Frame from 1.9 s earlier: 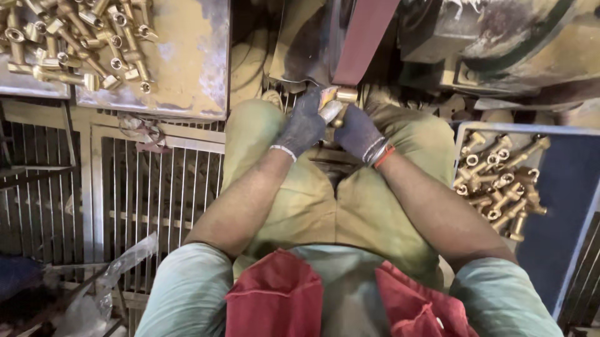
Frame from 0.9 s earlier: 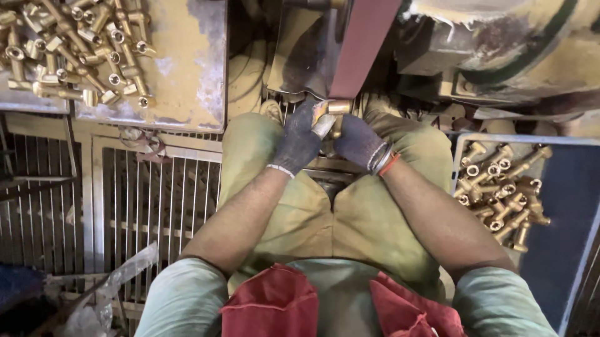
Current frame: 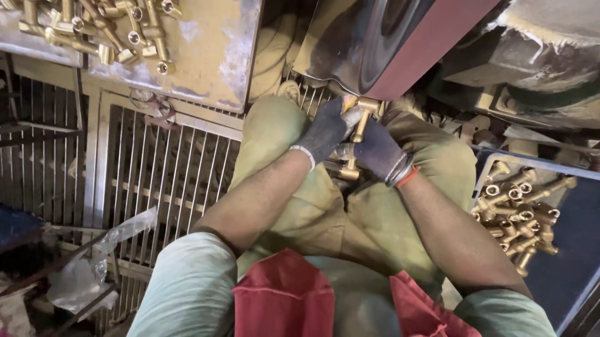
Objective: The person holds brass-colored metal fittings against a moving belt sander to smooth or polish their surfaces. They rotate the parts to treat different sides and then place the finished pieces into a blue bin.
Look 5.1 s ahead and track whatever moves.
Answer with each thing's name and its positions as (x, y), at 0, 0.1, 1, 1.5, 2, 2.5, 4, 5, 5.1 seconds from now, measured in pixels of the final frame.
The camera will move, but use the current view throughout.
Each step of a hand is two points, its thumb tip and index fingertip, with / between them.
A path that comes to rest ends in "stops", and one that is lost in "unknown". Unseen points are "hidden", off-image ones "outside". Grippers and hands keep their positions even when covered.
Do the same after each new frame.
brass pipe fitting: (358, 139) (360, 141) (407, 161) (386, 171) (359, 140) (360, 120) (360, 136) (378, 156) (372, 135)
left hand: (358, 111)/(359, 104) (362, 114)/(362, 105) (400, 213)/(415, 175) (393, 170)/(403, 139) (364, 114)/(366, 107) (361, 102)/(364, 103) (361, 110)/(362, 98) (377, 136)/(386, 111) (380, 131)/(377, 105)
right hand: (340, 151)/(339, 129) (340, 152)/(341, 126) (391, 167)/(388, 151) (371, 175)/(374, 153) (340, 152)/(341, 129) (348, 129)/(344, 124) (341, 145)/(343, 124) (375, 183)/(350, 140) (360, 151)/(352, 119)

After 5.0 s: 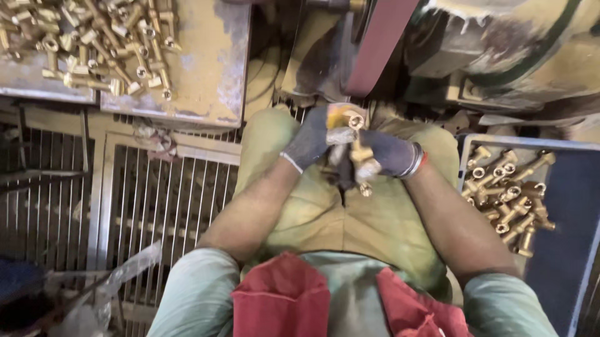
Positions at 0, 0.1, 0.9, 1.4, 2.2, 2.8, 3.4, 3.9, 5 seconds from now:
brass pipe fitting: (360, 153) (354, 136) (340, 142) (344, 135) (341, 142) (350, 130) (339, 135) (356, 189) (367, 100)
left hand: (357, 135)/(363, 113) (359, 131)/(355, 109) (340, 115)/(342, 112) (343, 113)/(345, 108) (341, 121)/(343, 120) (347, 119)/(342, 107) (335, 113)/(341, 114) (342, 177)/(362, 149) (344, 109)/(346, 110)
right hand: (360, 176)/(333, 141) (345, 153)/(335, 125) (340, 150)/(334, 144) (335, 144)/(332, 131) (332, 141)/(328, 136) (344, 141)/(335, 130) (342, 147)/(334, 138) (363, 209)/(342, 187) (369, 84)/(361, 94)

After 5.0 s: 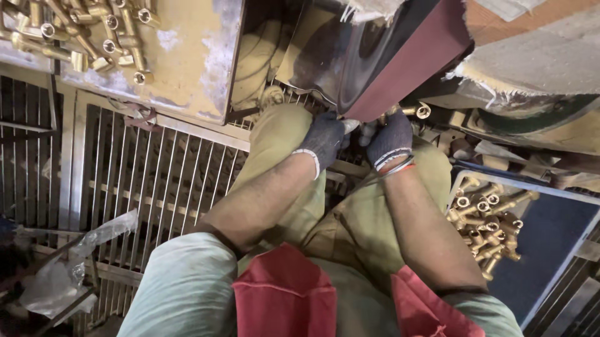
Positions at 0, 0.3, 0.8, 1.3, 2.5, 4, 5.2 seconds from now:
brass pipe fitting: (384, 115) (384, 116) (386, 132) (432, 212) (381, 125) (428, 157) (382, 128)
left hand: (358, 120)/(359, 120) (358, 116)/(358, 116) (365, 124)/(366, 118) (375, 199)/(384, 180) (352, 119)/(354, 116) (368, 173)/(378, 142) (356, 122)/(358, 118)
right hand: (390, 98)/(380, 108) (392, 101)/(381, 106) (397, 112)/(387, 116) (461, 209)/(419, 177) (397, 112)/(379, 116) (433, 157)/(409, 154) (401, 110)/(378, 119)

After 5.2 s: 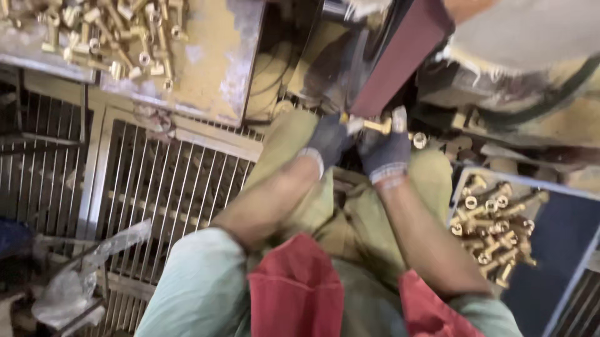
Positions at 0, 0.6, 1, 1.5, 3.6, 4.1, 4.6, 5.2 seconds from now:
brass pipe fitting: (384, 128) (449, 208) (402, 123) (394, 107) hidden hidden hidden (206, 42)
brass pipe fitting: hidden hidden hidden hidden hidden (477, 214) (484, 237) (380, 149)
left hand: (360, 122)/(362, 120) (379, 193)/(388, 164) (369, 132)/(368, 129) (364, 119)/(364, 121) (255, 130)/(269, 131) (216, 133)/(229, 127) (342, 166)/(351, 150) (394, 129)/(401, 116)
right hand: (401, 110)/(380, 119) (427, 180)/(411, 171) (406, 98)/(388, 118) (396, 95)/(383, 105) (459, 216)/(470, 219) (498, 205)/(503, 197) (461, 240)/(460, 222) (356, 158)/(364, 144)

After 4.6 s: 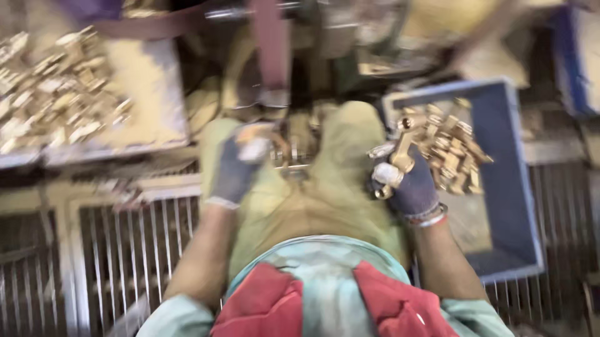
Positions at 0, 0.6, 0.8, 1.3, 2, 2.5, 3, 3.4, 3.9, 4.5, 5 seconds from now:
brass pipe fitting: (397, 159) (290, 125) (286, 130) (288, 118) (291, 123) (283, 123) (282, 132) (279, 129) (282, 131) (293, 141) (288, 120)
left hand: (261, 152)/(262, 135) (287, 101)/(290, 88) (286, 107)/(289, 104) (284, 102)/(289, 101) (288, 105)/(286, 97) (279, 101)/(284, 101) (277, 111)/(281, 107) (277, 112)/(281, 114) (277, 109)/(279, 107) (282, 126)/(284, 110) (291, 115)/(279, 99)
right hand: (379, 170)/(376, 156) (278, 142)/(280, 127) (271, 145)/(266, 124) (276, 122)/(273, 120) (282, 134)/(279, 122) (271, 125)/(266, 124) (269, 149)/(266, 129) (265, 137)/(257, 129) (270, 148)/(270, 125) (292, 160)/(267, 138) (286, 108)/(275, 108)

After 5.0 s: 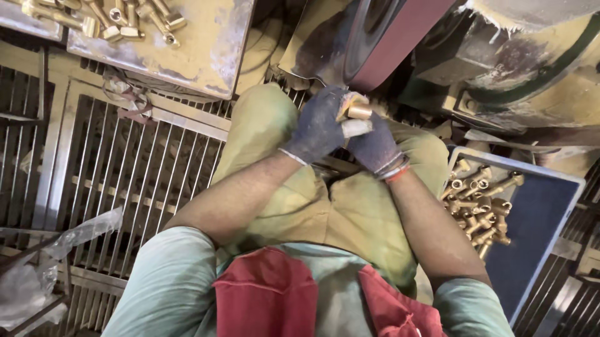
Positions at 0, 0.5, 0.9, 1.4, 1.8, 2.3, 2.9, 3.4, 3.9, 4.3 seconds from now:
brass pipe fitting: (359, 126) (338, 130) (341, 127) (345, 128) (342, 127) (342, 123) (336, 131) (342, 120) (341, 130) (364, 193)
left hand: (370, 127)/(365, 103) (341, 103)/(342, 103) (343, 97)/(347, 96) (351, 110)/(351, 107) (344, 102)/(344, 103) (347, 98)/(347, 95) (340, 104)/(342, 105) (344, 104)/(341, 90) (344, 102)/(346, 100) (356, 203)/(386, 172)
right hand: (360, 111)/(347, 105) (329, 130)/(322, 113) (328, 124)/(323, 116) (328, 137)/(335, 117) (332, 120)/(327, 108) (334, 124)/(330, 103) (325, 138)/(320, 128) (325, 134)/(322, 119) (327, 139)/(325, 118) (359, 212)/(350, 184)

